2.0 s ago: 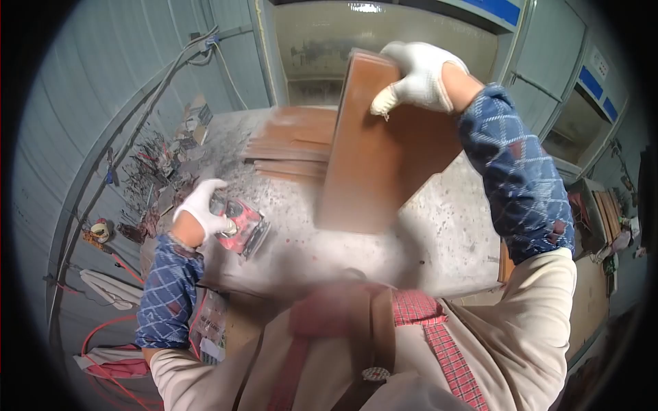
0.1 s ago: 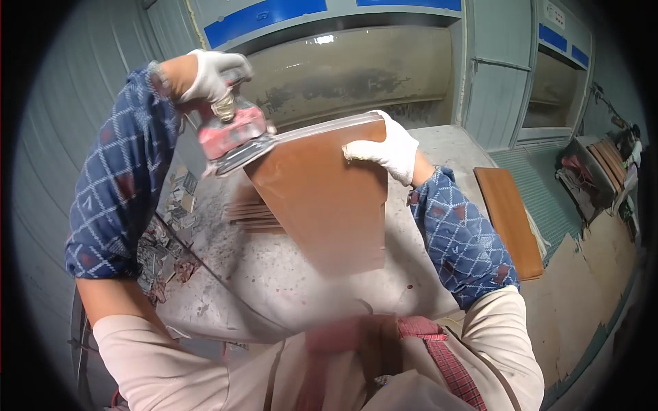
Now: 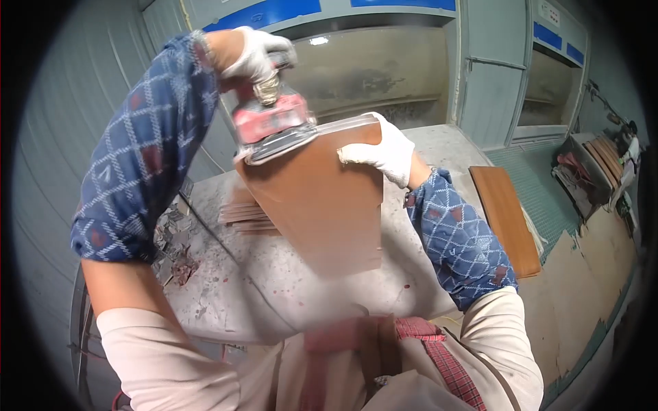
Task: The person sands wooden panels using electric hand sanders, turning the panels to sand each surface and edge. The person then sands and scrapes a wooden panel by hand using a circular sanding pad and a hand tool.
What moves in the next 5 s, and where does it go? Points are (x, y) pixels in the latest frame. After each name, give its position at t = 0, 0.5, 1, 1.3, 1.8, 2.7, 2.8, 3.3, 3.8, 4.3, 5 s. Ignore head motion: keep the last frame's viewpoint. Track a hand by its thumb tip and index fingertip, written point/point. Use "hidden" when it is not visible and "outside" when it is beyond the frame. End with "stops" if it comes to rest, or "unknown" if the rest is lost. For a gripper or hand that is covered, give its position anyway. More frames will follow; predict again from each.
red electric hand sander: (272, 118) (280, 117) (184, 286) (218, 350) (236, 336) (262, 273) (259, 289) (271, 272) (258, 317) (265, 266) (271, 305)
orange-brown wooden panel: (325, 197) (321, 199) (333, 193) (297, 235) (333, 288) (355, 297) stops
left hand: (262, 99)/(287, 66) (267, 96)/(285, 56) (173, 290)/(159, 259) (213, 351)/(193, 331) (234, 339)/(214, 323) (258, 271)/(253, 261) (258, 286)/(251, 271) (268, 266)/(261, 251) (260, 316)/(246, 304) (260, 265)/(254, 252) (268, 313)/(259, 287)
right hand: (342, 154)/(350, 127) (342, 150)/(345, 129) (350, 222)/(354, 196) (317, 231)/(318, 204) (335, 267)/(331, 247) (351, 279)/(354, 258) stops

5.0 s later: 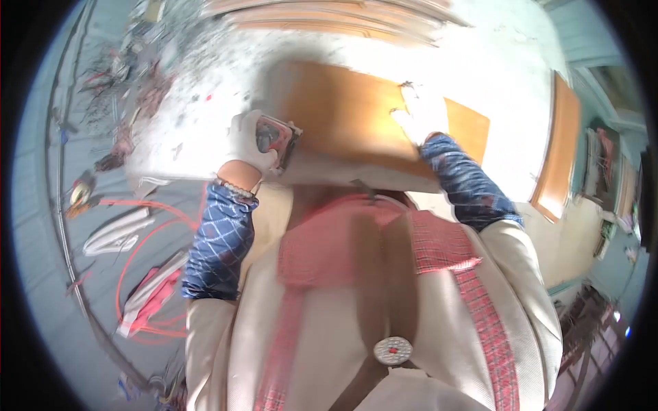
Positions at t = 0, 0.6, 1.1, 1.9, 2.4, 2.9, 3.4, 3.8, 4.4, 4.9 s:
red electric hand sander: (278, 140) (406, 119) (466, 185) (480, 187) (483, 188) (484, 126) (465, 187) (482, 135) (485, 189) (492, 126)
left hand: (273, 151)/(261, 112) (415, 215)/(421, 203) (385, 129)/(386, 107) (384, 132)/(386, 109) (383, 129)/(386, 107) (384, 129)/(387, 107) (386, 129)/(387, 108) (386, 127)/(388, 106) (385, 149)/(392, 126) (365, 181)/(368, 159)
right hand: (397, 113)/(410, 86) (397, 139)/(422, 92) (468, 197)/(483, 165) (486, 195)/(501, 172) (489, 194)/(501, 171) (489, 131)/(496, 107) (468, 196)/(479, 170) (486, 144)/(493, 117) (489, 199)/(506, 173) (497, 129)/(506, 107)

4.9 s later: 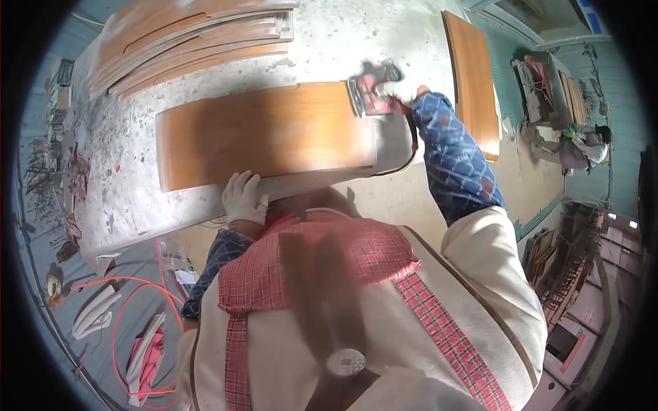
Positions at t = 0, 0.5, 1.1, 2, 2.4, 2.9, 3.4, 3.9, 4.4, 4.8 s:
red electric hand sander: (372, 92) (363, 172) (208, 143) (161, 144) (161, 229) (163, 237) (169, 254) (163, 233) (161, 202) (146, 235)
orange-brown wooden panel: (265, 134) (265, 134) (265, 134) (265, 134) (260, 131) (244, 132) (184, 22) (203, 2) stops
brown wooden panel: hidden hidden hidden hidden hidden (108, 158) (108, 158) (108, 158) (223, 141) (206, 145)
left hand: (261, 198)/(255, 177) (293, 178)/(291, 164) (220, 155)/(195, 119) (156, 141)/(146, 124) (158, 230)/(136, 211) (167, 246)/(136, 235) (174, 263)/(145, 255) (169, 244)/(142, 231) (160, 213)/(136, 188) (147, 244)/(117, 229)
right hand: (378, 93)/(383, 67) (372, 186)/(379, 146) (194, 156)/(205, 137) (270, 146)/(277, 115) (264, 117)/(272, 84) (268, 104)/(274, 104) outside (172, 37)/(163, 16) (283, 120)/(287, 90) (282, 125)/(289, 94)

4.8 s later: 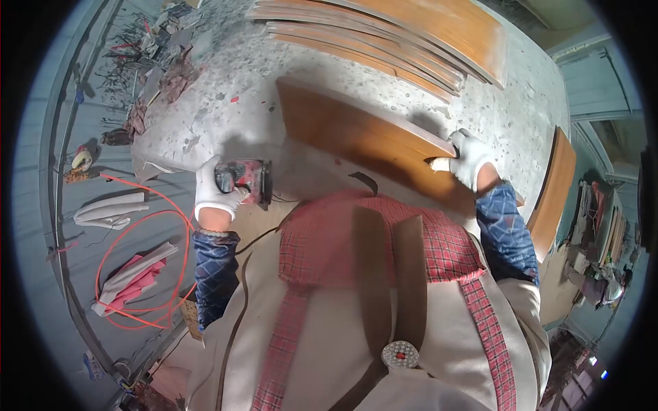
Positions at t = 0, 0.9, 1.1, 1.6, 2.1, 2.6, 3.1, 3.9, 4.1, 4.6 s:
red electric hand sander: (247, 181) (290, 126) (295, 103) (294, 135) (292, 141) (272, 162) (295, 106) (379, 148) (398, 146) (447, 214)
left hand: (241, 189)/(217, 156) (278, 125)/(274, 92) (281, 104)/(282, 72) (289, 136)/(284, 109) (287, 144)/(279, 118) (267, 173)/(256, 141) (284, 110)/(279, 80) (373, 162)/(368, 123) (390, 221)/(401, 194) (363, 143)/(363, 119)
right hand: (435, 168)/(449, 145) (401, 164)/(417, 142) (400, 164)/(416, 141) (401, 166)/(416, 144) (399, 164)/(415, 142) (399, 163)/(416, 141) (401, 163)/(416, 140) (377, 167)/(394, 147) (387, 159)/(422, 136) (443, 227)/(464, 202)

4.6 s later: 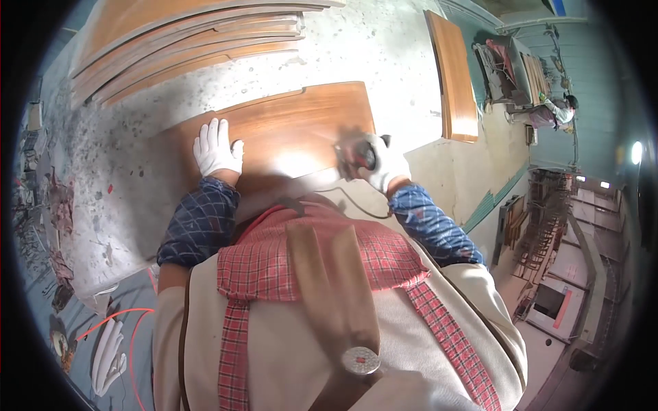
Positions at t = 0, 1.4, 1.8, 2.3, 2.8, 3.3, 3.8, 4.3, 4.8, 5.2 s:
red electric hand sander: (356, 155) (372, 107) (389, 188) (362, 91) (364, 126) (374, 154) (378, 125) (384, 152) (368, 132) (268, 147)
left hand: (237, 142)/(223, 121) (234, 146)/(227, 124) (233, 142)/(225, 119) (232, 143)/(226, 121) (232, 143)/(225, 122) (233, 140)/(224, 119) (231, 142)/(223, 121) (232, 141)/(224, 121) (324, 184)/(327, 174) (278, 182)/(272, 169)
right hand: (360, 168)/(365, 135) (378, 110)/(383, 86) (390, 201)/(398, 173) (365, 99)/(367, 76) (369, 135)/(375, 108) (379, 167)/(383, 139) (383, 128)/(393, 101) (388, 159)/(395, 134) (362, 155)/(382, 119) (364, 128)/(334, 122)

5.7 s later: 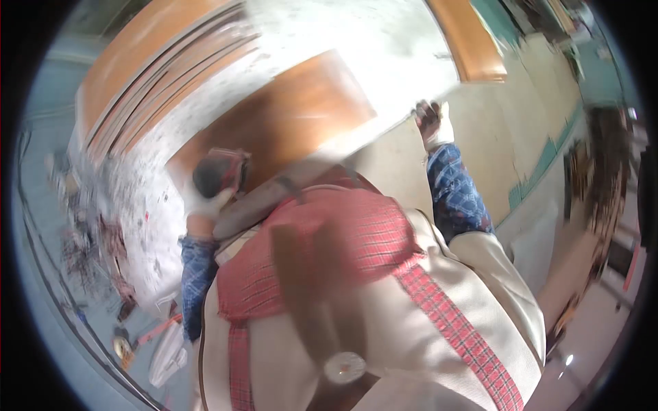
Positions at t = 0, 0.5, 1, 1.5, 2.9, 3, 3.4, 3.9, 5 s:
red electric hand sander: (221, 173) (209, 176) (190, 202) (217, 261) (207, 240) (202, 229) (213, 206) (264, 158) (295, 114)
brown wooden panel: (272, 128) (272, 128) (272, 128) (244, 150) (136, 53) (148, 39) stops
pair of orange wooden panels: (469, 39) (469, 39) (469, 39) (469, 39) (469, 39) (469, 39) (469, 39) (468, 13) outside
left hand: (229, 190)/(208, 167) (208, 180)/(183, 158) (189, 210)/(163, 192) (222, 266)/(189, 264) (215, 248)/(182, 241) (211, 240)/(180, 230) (217, 224)/(185, 197) (262, 179)/(226, 144) (300, 132)/(264, 96)
right hand: (445, 103)/(430, 101) (344, 112)/(343, 101) (280, 96)/(279, 70) (274, 117)/(280, 99) (198, 35)/(180, 7) (200, 40)/(186, 10) (386, 82)/(399, 77) (489, 73)/(508, 82) (468, 36)/(481, 24)

